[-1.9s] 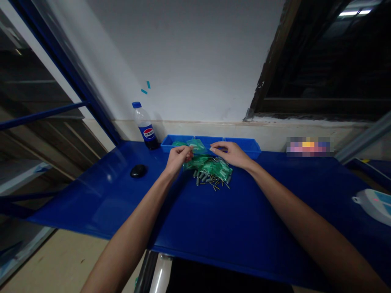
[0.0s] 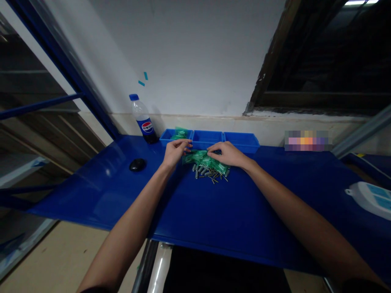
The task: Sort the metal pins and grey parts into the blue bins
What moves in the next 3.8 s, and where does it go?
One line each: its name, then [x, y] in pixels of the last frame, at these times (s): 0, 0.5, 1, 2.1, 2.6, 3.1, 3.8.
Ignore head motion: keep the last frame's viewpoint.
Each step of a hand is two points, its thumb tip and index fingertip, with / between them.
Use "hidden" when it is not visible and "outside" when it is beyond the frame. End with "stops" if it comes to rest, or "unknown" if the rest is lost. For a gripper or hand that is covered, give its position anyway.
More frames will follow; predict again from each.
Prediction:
small green plastic bag: [202, 156] [206, 151] [202, 144] [178, 134] [178, 134] hidden hidden
small green plastic bag: hidden hidden hidden [197, 145] [196, 141] [183, 136] [182, 132]
left hand: [191, 141]/[192, 142] [198, 145]/[198, 144] [201, 144]/[193, 155] [192, 143]/[194, 143] [195, 144]/[190, 141] [180, 146]/[186, 142] [195, 148]/[194, 142]
right hand: [209, 154]/[205, 157] [213, 146]/[209, 145] [210, 141]/[212, 138] [204, 156]/[200, 154] [205, 148]/[205, 147] [206, 145]/[205, 146] [204, 148]/[205, 149]

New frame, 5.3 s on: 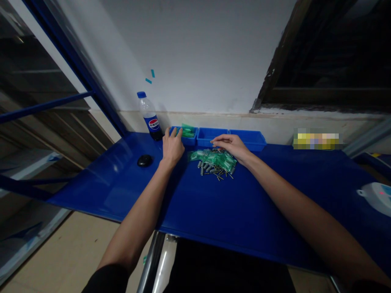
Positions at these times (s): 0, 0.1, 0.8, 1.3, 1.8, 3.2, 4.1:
small green plastic bag: hidden hidden [206, 144] [188, 132] [183, 132] hidden hidden
small green plastic bag: hidden hidden hidden [195, 157] [195, 157] [199, 134] [187, 131]
left hand: [179, 141]/[185, 131] [186, 141]/[192, 135] [201, 143]/[204, 139] [192, 135]/[193, 134] [185, 142]/[190, 133] [195, 137]/[196, 135] [212, 162]/[216, 156]

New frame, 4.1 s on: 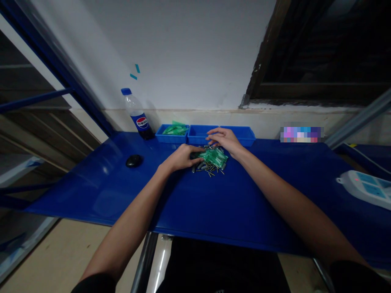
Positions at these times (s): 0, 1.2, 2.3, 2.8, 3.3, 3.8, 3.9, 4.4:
small green plastic bag: [205, 155] [178, 129] [175, 128] [175, 128] hidden hidden hidden hidden
small green plastic bag: hidden hidden [211, 157] [214, 156] [207, 148] [195, 133] [177, 128] [171, 128]
left hand: [203, 159]/[208, 152] [185, 140]/[188, 130] [192, 139]/[190, 134] [211, 163]/[217, 158] [203, 143]/[204, 142] [192, 133]/[191, 132] [184, 130]/[185, 129] [175, 138]/[180, 132]

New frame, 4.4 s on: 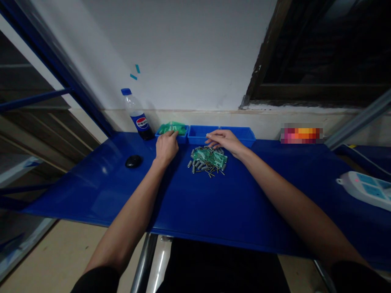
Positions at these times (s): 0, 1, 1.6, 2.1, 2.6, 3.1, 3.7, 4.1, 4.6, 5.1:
small green plastic bag: [218, 159] [217, 156] [207, 147] [173, 130] [172, 129] [173, 130] hidden hidden hidden hidden
left hand: [175, 139]/[180, 133] [201, 152]/[206, 151] [204, 146]/[202, 143] [178, 136]/[185, 135] [185, 140]/[190, 136] [203, 155]/[209, 154] [203, 155]/[208, 155] [201, 153]/[207, 151] [203, 161]/[208, 150] [206, 163]/[207, 155]
right hand: [206, 135]/[207, 139] [220, 162]/[215, 156] [207, 147]/[211, 147] [208, 144]/[212, 146] [212, 157]/[213, 151] [219, 165]/[216, 158] [220, 162]/[214, 158] [221, 159]/[215, 156] [222, 154]/[218, 153] [216, 156]/[212, 153]

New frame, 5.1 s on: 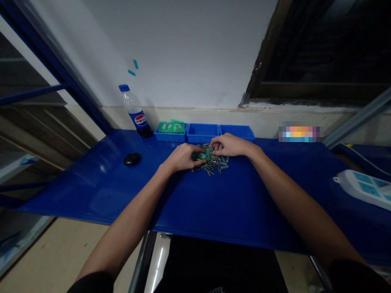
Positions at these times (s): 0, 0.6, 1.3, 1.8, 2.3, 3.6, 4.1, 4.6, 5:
small green plastic bag: [206, 154] [206, 151] [202, 145] [173, 127] stops
grey wall plug: hidden hidden hidden hidden hidden [207, 145] [215, 151] [220, 149] [225, 138]
left hand: [204, 161]/[206, 153] [204, 159]/[206, 153] [200, 141]/[199, 135] [173, 130]/[178, 129] [181, 138]/[187, 134] [202, 148]/[206, 145] [212, 154]/[212, 146] [191, 150]/[197, 149] [185, 157]/[191, 152]
right hand: [214, 154]/[210, 151] [212, 152]/[208, 148] [205, 145]/[208, 149] [208, 138]/[207, 140] [207, 140]/[206, 141] [221, 148]/[220, 147] [216, 154]/[215, 149] [221, 149]/[220, 146] [225, 144]/[225, 138]

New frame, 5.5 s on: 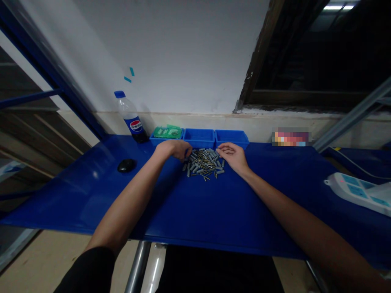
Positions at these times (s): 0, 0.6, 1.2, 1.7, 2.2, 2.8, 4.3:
grey wall plug: hidden [202, 151] [207, 147] [208, 143] [208, 139] stops

